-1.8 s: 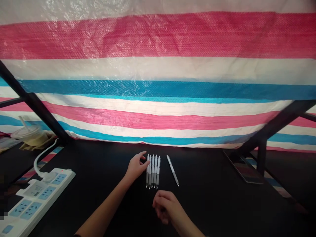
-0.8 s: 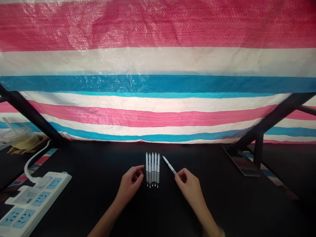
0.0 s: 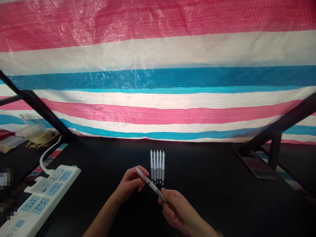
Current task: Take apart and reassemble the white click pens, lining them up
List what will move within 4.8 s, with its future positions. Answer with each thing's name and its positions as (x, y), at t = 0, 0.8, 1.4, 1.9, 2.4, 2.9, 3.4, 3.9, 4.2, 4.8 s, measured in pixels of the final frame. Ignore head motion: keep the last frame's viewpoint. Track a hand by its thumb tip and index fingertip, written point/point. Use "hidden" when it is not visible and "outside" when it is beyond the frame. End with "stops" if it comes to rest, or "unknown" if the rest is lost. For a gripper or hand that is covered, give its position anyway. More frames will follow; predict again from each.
white click pen with grey grip: (151, 184) (149, 184) (148, 184) (148, 183) (145, 180) (146, 178) (148, 182) (150, 183) (149, 183) (153, 185)
left hand: (143, 178)/(147, 175) (142, 170)/(144, 175) (142, 171)/(144, 175) (141, 168)/(143, 173) (132, 161)/(135, 167) (130, 160)/(134, 164) (146, 173)/(145, 177) (147, 177)/(148, 179) stops
right hand: (163, 185)/(159, 202) (160, 187)/(156, 201) (159, 191)/(159, 199) (157, 193)/(162, 199) (160, 191)/(166, 196) (161, 190)/(166, 196) (160, 187)/(159, 194) (161, 186)/(158, 195) (160, 189)/(159, 195) (160, 192)/(162, 194)

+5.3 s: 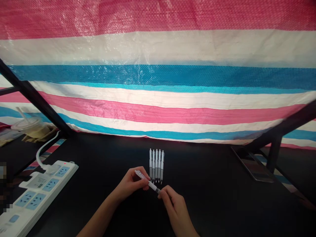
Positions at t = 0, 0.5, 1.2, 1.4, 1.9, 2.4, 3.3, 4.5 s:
left hand: (150, 180)/(149, 180) (150, 180)/(148, 180) (149, 181)/(148, 181) (150, 181)/(149, 182) (150, 182)/(150, 182) (151, 181)/(151, 182) (149, 171)/(145, 156) (148, 170)/(145, 159)
right hand: (161, 189)/(160, 202) (159, 190)/(157, 202) (158, 190)/(156, 200) (157, 190)/(157, 202) (159, 188)/(154, 203) (158, 189)/(156, 204) (164, 183)/(147, 189) (162, 184)/(146, 191)

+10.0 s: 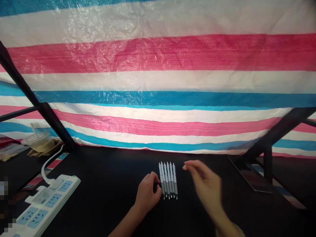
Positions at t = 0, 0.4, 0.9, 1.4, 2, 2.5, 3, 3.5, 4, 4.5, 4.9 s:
white click pen with grey grip: (161, 180) (161, 180) (166, 175) (162, 185) (158, 188) (158, 187) (157, 184) (157, 185) (155, 185) (152, 183) (155, 186)
left hand: (157, 185)/(160, 183) (159, 187)/(165, 184) (152, 176)/(155, 174) (159, 174)/(156, 166) (159, 175)/(161, 172) (158, 174)/(158, 169) (157, 173)/(158, 168) (157, 171)/(158, 167) (153, 168)/(154, 165) (147, 163)/(147, 161) (154, 168)/(153, 166)

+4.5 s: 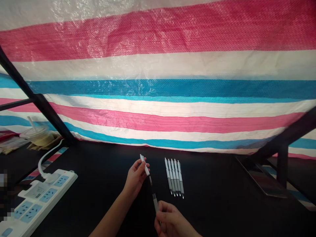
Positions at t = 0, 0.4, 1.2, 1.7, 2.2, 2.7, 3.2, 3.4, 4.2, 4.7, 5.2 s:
white click pen with grey grip: (151, 182) (154, 186) (155, 185) (155, 184) (156, 184) (157, 186) (157, 187) (157, 187) (156, 185) (155, 181) (158, 173)
left hand: (146, 161)/(146, 159) (153, 166)/(152, 164) (155, 171)/(156, 170) (156, 172)/(157, 170) (157, 173)/(158, 171) (159, 174)/(156, 161) (160, 174)/(156, 163) (159, 174)/(155, 162) (157, 172)/(152, 162) (154, 169)/(148, 159) (161, 163)/(157, 153)
right hand: (155, 211)/(161, 213) (156, 206)/(162, 210) (157, 200)/(157, 205) (158, 197)/(153, 203) (157, 200)/(157, 207) (163, 192)/(151, 197) (166, 188)/(151, 196) (165, 188)/(151, 196) (164, 208)/(152, 196) (166, 228)/(150, 210) outside

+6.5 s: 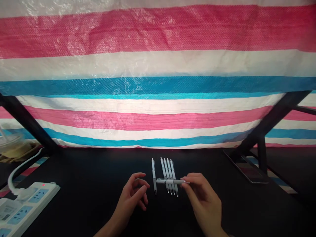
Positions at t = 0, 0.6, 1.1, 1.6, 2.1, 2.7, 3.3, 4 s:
white click pen with grey grip: (173, 182) (149, 192) (150, 197) (151, 197) (150, 196) (147, 194) (144, 191) (150, 196)
left hand: (147, 184)/(146, 176) (143, 180)/(143, 176) (144, 180)/(146, 180) (143, 178)/(144, 177) (142, 177)/(142, 175) (134, 171)/(135, 169) (130, 168)/(132, 167) (145, 181)/(146, 182)
right hand: (184, 184)/(184, 183) (162, 203)/(153, 209) (158, 207)/(152, 221) (159, 206)/(155, 220) (159, 205)/(156, 219) (158, 218)/(165, 218) (158, 218)/(166, 217) (157, 207)/(160, 220)

